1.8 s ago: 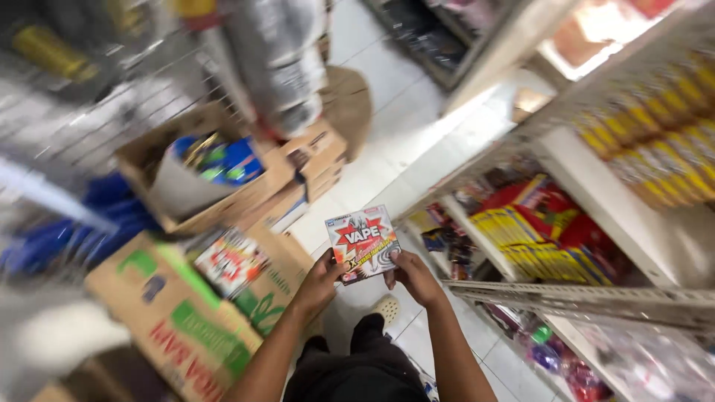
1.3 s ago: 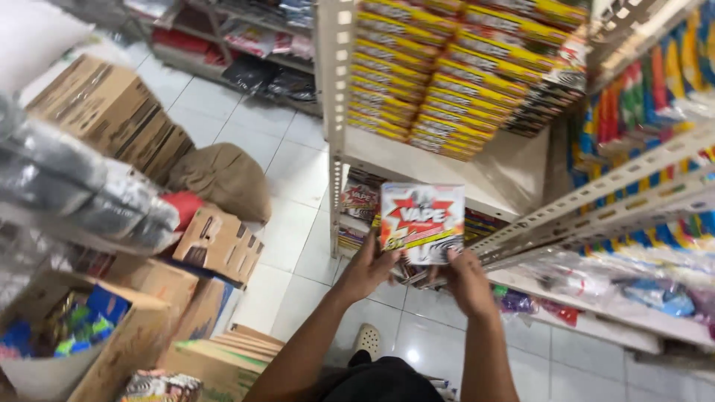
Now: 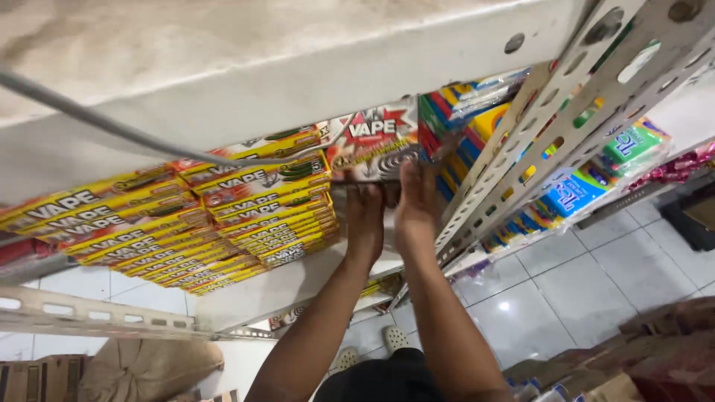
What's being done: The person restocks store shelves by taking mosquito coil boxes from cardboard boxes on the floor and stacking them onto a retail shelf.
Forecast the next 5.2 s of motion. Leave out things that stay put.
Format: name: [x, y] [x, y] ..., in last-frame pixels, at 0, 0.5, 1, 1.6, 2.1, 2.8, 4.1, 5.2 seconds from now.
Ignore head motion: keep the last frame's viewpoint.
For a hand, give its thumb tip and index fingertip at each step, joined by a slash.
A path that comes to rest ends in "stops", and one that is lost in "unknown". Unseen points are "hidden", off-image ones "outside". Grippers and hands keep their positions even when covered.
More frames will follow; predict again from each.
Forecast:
black and white VAPE mosquito coil boxes: [374, 143] [361, 147] hidden hidden hidden hidden hidden [344, 157]
black and white VAPE mosquito coil boxes: outside outside outside outside outside outside outside [365, 362]
left hand: [371, 187]/[369, 180] [349, 153]/[347, 142] [348, 165]/[348, 160] [362, 171]/[345, 154] [354, 332]/[352, 311] outside outside [336, 358]/[350, 328]
right hand: [412, 172]/[413, 165] [374, 120]/[374, 111] [375, 136]/[376, 127] [378, 137]/[384, 132] [375, 322]/[355, 311] outside outside [389, 389]/[398, 350]

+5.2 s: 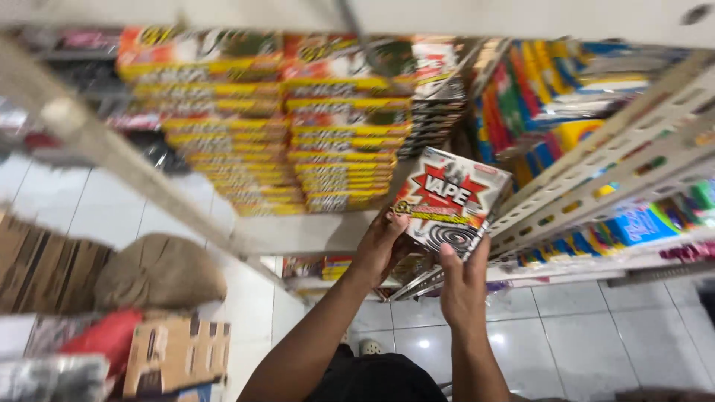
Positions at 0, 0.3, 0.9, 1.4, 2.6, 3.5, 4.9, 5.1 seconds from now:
black and white VAPE mosquito coil boxes: [449, 202] [477, 144] [482, 57] [459, 77] [492, 19] stops
left hand: [401, 217]/[413, 203] [436, 173]/[445, 151] [482, 80]/[479, 72] [455, 68]/[468, 83] [485, 194]/[489, 183] outside outside outside
right hand: [449, 246]/[463, 220] [486, 180]/[503, 162] [533, 58]/[518, 70] [490, 55]/[492, 40] [502, 216]/[495, 178] outside outside outside

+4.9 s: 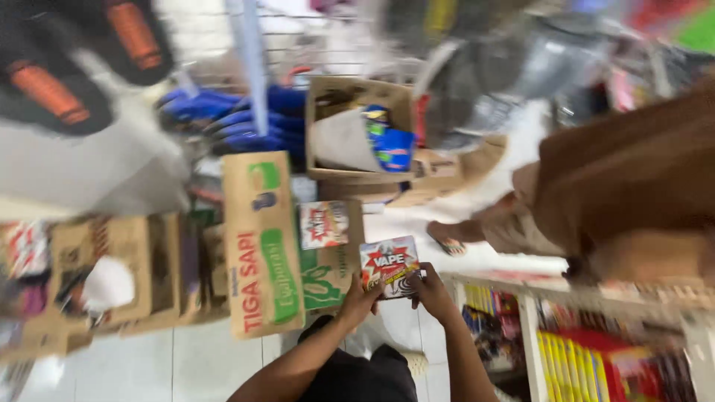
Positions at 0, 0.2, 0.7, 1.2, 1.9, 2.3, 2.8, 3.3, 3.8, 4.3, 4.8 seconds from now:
black and white VAPE mosquito coil boxes: [390, 267] [479, 291] outside outside outside outside outside outside outside outside outside
left hand: [384, 282]/[374, 271] [449, 296]/[441, 271] outside outside outside outside outside outside outside outside outside
right hand: [410, 273]/[413, 268] [481, 313]/[481, 305] outside outside outside outside outside outside outside outside outside

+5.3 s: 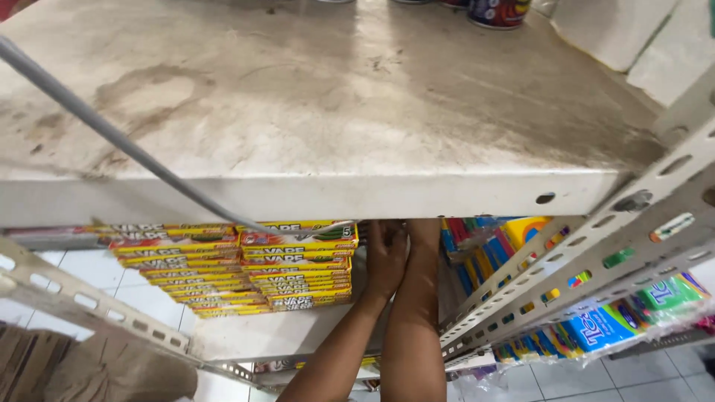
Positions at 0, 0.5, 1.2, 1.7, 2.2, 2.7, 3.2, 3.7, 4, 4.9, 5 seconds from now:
black and white VAPE mosquito coil boxes: [388, 165] [385, 137] stops
black and white VAPE mosquito coil boxes: hidden hidden outside outside outside outside outside outside [358, 323] [366, 275] [382, 278]
left hand: [402, 232]/[392, 213] outside outside outside outside outside outside outside [325, 363]/[310, 326] [321, 345]/[314, 317] [296, 368]/[293, 346]
right hand: [411, 193]/[424, 182] outside/[350, 368] outside outside outside outside outside outside [377, 359]/[379, 330] [341, 318]/[357, 289] [328, 337]/[338, 317]

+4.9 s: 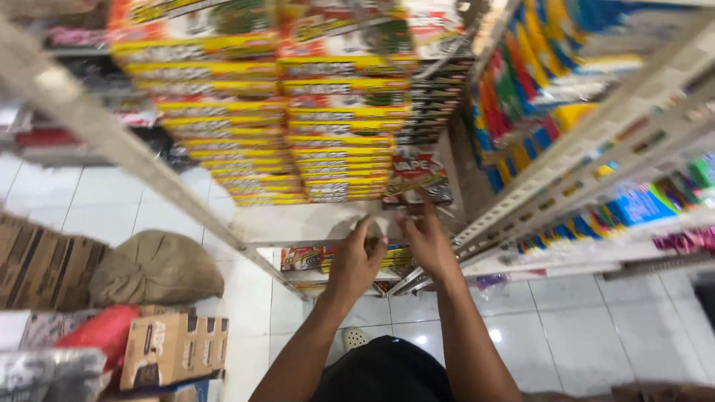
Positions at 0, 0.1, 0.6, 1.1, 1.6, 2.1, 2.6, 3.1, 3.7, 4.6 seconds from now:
black and white VAPE mosquito coil boxes: [417, 179] [434, 182] [434, 182] [434, 182] [434, 182] [434, 182] [434, 182] [434, 182] [434, 182] hidden
black and white VAPE mosquito coil boxes: outside outside outside outside outside outside [333, 349] [445, 221] [450, 154] [431, 157]
left hand: [383, 240]/[374, 215] [358, 260]/[353, 240] outside outside outside outside [307, 400]/[297, 380] [407, 233]/[397, 213] [427, 187]/[415, 159] [421, 258]/[407, 219]
right hand: [403, 216]/[418, 189] [391, 233]/[399, 215] outside outside outside outside [327, 392]/[336, 367] [442, 265]/[471, 237] [475, 180]/[482, 166] [428, 185]/[434, 156]

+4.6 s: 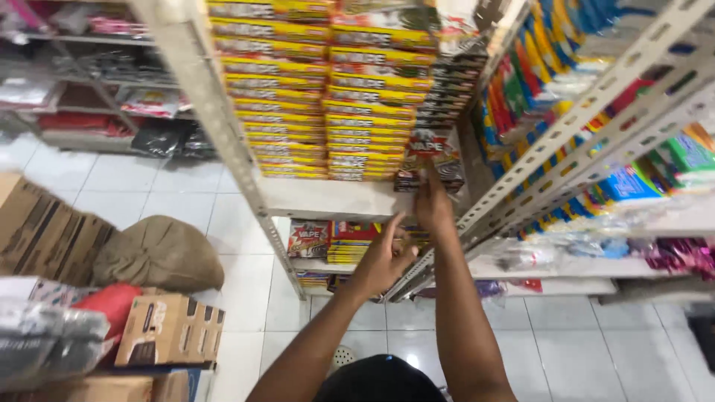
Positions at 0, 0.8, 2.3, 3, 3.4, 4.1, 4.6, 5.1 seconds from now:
black and white VAPE mosquito coil boxes: [430, 160] hidden [447, 145] [447, 145] hidden hidden hidden hidden
black and white VAPE mosquito coil boxes: outside outside [311, 318] [444, 173] [445, 148] [434, 144] stops
left hand: [412, 249]/[401, 212] outside [281, 361]/[272, 348] [413, 188]/[406, 167] [423, 158]/[419, 139] [429, 163]/[434, 147] [370, 217]/[371, 216] [319, 293]/[313, 269]
right hand: [423, 183]/[430, 156] outside [319, 351]/[318, 341] [465, 201]/[479, 179] [459, 174]/[494, 159] [435, 151]/[457, 137] [401, 224]/[396, 219] [404, 281]/[410, 262]

